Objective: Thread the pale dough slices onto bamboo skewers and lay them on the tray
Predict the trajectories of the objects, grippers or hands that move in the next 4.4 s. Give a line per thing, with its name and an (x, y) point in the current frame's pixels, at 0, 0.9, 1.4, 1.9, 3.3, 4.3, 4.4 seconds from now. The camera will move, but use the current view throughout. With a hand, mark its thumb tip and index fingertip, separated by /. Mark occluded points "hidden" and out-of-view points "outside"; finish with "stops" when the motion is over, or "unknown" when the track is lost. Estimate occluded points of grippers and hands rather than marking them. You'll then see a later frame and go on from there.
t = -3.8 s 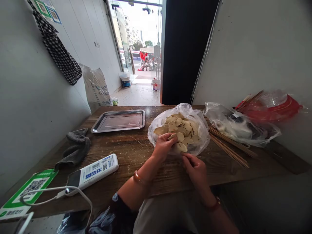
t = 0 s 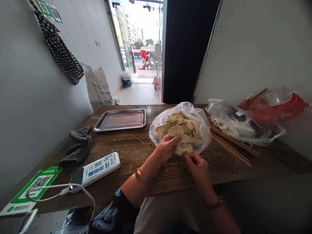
bamboo skewer with pale dough slices: (182, 142) (191, 146) (189, 146) (185, 147) (179, 149) stops
pale dough slice: hidden (175, 137) (175, 136) (170, 129) stops
left hand: (181, 136)/(184, 136) (173, 139)/(172, 138) (171, 138)/(173, 135) (170, 131)/(168, 130) (168, 129)/(168, 128) stops
right hand: (185, 155)/(184, 160) (197, 157)/(195, 160) (196, 158)/(194, 162) (192, 161)/(191, 165) (189, 163)/(187, 166) stops

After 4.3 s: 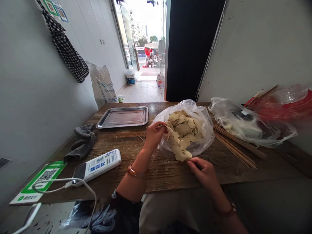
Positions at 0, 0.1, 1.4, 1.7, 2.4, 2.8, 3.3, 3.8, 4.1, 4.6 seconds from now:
bamboo skewer with pale dough slices: (179, 147) (179, 147) (179, 147) (179, 147) (180, 146) (180, 147) (180, 146) (180, 145) (181, 145) (184, 143)
pale dough slice: (169, 128) (169, 128) (169, 127) (169, 127) (170, 129) (170, 129) (173, 129) (173, 129) (174, 129) (176, 130)
left hand: (167, 127)/(167, 126) (168, 127)/(167, 126) (170, 127)/(169, 128) (170, 127)/(168, 128) (171, 128)/(169, 128) (170, 127)/(168, 129) (172, 128)/(170, 130) (172, 130)/(171, 130) (172, 131)/(172, 132) (175, 130)/(176, 130)

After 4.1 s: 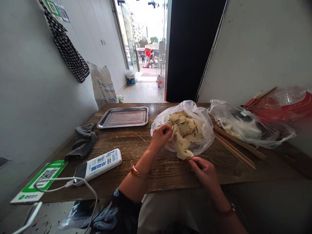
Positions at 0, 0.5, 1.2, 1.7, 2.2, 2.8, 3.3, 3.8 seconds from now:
bamboo skewer with pale dough slices: (181, 145) (184, 143) (179, 143) (176, 142) (173, 141) (173, 132) (170, 131) (171, 130)
pale dough slice: (175, 129) (176, 130) (169, 129) (167, 128) (163, 126) hidden hidden hidden
left hand: (173, 132)/(172, 132) (176, 130)/(177, 130) (172, 130)/(170, 129) (165, 125)/(170, 124) (168, 127)/(170, 126) (162, 122)/(173, 125) (167, 126)/(169, 124) (168, 129)/(170, 125)
right hand: (190, 161)/(187, 162) (193, 159)/(190, 161) (189, 161)/(188, 162) (185, 160)/(184, 160) (183, 159)/(182, 159) (185, 150)/(183, 148) (182, 148)/(179, 147) (183, 148)/(181, 145)

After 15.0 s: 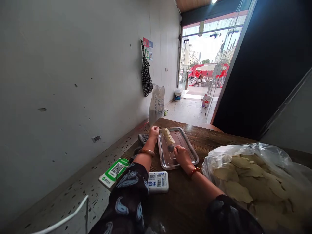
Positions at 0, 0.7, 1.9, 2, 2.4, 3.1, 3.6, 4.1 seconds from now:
right hand: (175, 149)/(174, 151) (178, 154)/(176, 157) (180, 152)/(178, 154) (180, 152)/(177, 155) (180, 155)/(178, 158) stops

